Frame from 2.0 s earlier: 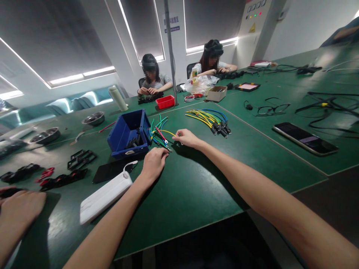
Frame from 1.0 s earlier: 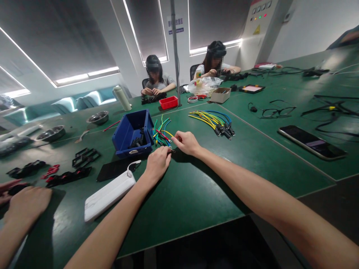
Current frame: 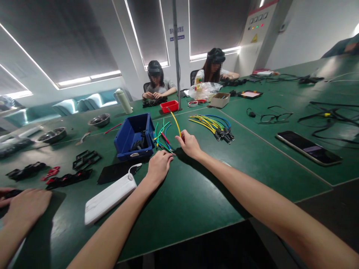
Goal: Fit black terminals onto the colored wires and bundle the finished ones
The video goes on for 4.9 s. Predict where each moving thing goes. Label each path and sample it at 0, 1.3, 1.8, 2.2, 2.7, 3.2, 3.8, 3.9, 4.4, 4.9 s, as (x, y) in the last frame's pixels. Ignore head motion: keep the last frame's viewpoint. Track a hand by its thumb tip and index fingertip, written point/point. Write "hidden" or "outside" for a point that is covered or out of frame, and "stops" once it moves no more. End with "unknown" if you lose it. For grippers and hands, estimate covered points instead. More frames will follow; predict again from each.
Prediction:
yellow wire with metal ends: (177, 125) (191, 130) (190, 132) (188, 132) (187, 134) stops
right hand: (177, 137)/(180, 138) (180, 140)/(184, 142) (180, 142)/(183, 144) (179, 143)/(182, 145) stops

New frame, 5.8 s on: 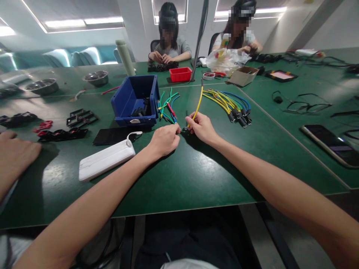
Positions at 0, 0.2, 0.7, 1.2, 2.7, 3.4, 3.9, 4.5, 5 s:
yellow wire with metal ends: (198, 108) (198, 107) (205, 106) (210, 106) (206, 105) stops
left hand: (175, 135)/(179, 134) (177, 132)/(180, 128) (180, 132)/(180, 128) (181, 131)/(180, 129) (182, 128)/(180, 128) (183, 131)/(182, 128) (177, 133)/(183, 129) stops

